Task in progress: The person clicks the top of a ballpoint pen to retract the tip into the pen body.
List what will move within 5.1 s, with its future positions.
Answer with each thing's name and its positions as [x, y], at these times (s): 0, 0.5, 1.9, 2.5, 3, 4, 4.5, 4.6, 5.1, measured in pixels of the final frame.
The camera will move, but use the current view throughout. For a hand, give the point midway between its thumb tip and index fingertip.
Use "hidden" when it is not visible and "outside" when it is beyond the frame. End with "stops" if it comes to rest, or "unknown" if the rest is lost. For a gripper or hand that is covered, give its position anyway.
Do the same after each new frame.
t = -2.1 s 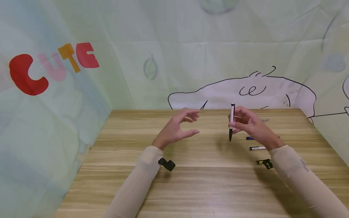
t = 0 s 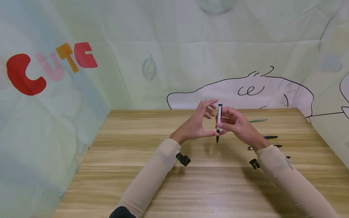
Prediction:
white pen with black grip: [219, 123] [218, 123] [216, 124] [216, 124] [216, 125] [220, 126] [227, 126] [228, 125] [236, 124]
left hand: [211, 118] [212, 118] [211, 119] [211, 119] [211, 119] [195, 120] [184, 123] [183, 124] [174, 126]
right hand: [211, 120] [210, 121] [207, 121] [207, 121] [207, 122] [211, 124] [218, 124] [219, 124] [226, 123]

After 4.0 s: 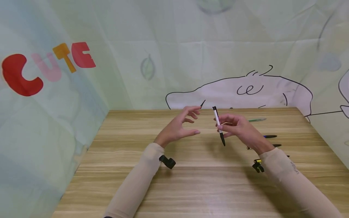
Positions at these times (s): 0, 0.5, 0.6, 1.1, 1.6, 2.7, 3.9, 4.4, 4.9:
white pen with black grip: [219, 126] [226, 125] [227, 125] [235, 124] [242, 123] [249, 122] [255, 125] [257, 127] [256, 128]
left hand: [194, 120] [183, 123] [181, 124] [173, 126] [169, 128] [162, 132] [161, 135] stops
right hand: [210, 124] [217, 124] [218, 124] [225, 122] [232, 122] [238, 120] [244, 126] [246, 128] [245, 129]

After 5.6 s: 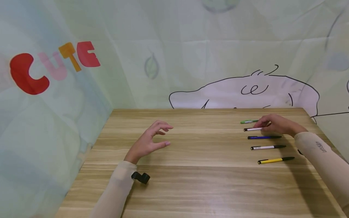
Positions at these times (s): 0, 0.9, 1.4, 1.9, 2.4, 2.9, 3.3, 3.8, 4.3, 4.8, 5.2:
blue pen with black grip: [264, 137] [264, 137] [264, 137] [264, 137] [262, 138] [261, 137] [261, 138] [263, 137] [264, 134] [263, 131] [261, 129]
right hand: [249, 129] [250, 130] [251, 133] [250, 136] [250, 137] [250, 137] [252, 137] [253, 137] [254, 134] [253, 131] [250, 128]

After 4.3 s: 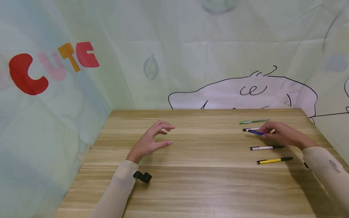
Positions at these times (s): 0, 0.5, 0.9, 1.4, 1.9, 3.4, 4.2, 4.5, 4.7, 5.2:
blue pen with black grip: [262, 134] [262, 132] [259, 129] [254, 126] [248, 124] [237, 122] [231, 123] [229, 122] stops
left hand: [167, 135] [168, 134] [170, 134] [174, 133] [178, 131] [197, 121] [206, 119] [209, 118] [210, 118] [214, 116]
right hand: [253, 135] [251, 131] [249, 129] [244, 126] [239, 123] [228, 122] [223, 122] [221, 122] [220, 121] [217, 121]

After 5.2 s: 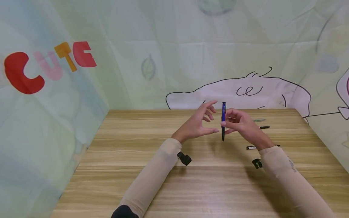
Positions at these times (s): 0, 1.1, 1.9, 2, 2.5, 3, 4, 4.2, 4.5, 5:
left hand: [211, 116] [215, 116] [215, 115] [214, 116] [214, 116] [214, 115] [212, 114] [210, 114] [206, 115] [199, 118]

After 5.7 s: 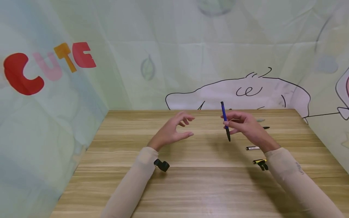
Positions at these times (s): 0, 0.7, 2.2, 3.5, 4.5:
blue pen with black grip: [226, 122] [235, 122] [250, 128] [256, 134] [257, 137]
left hand: [188, 126] [177, 129] [167, 133] [166, 135] [166, 136]
right hand: [216, 121] [226, 122] [240, 128] [248, 134] [249, 137]

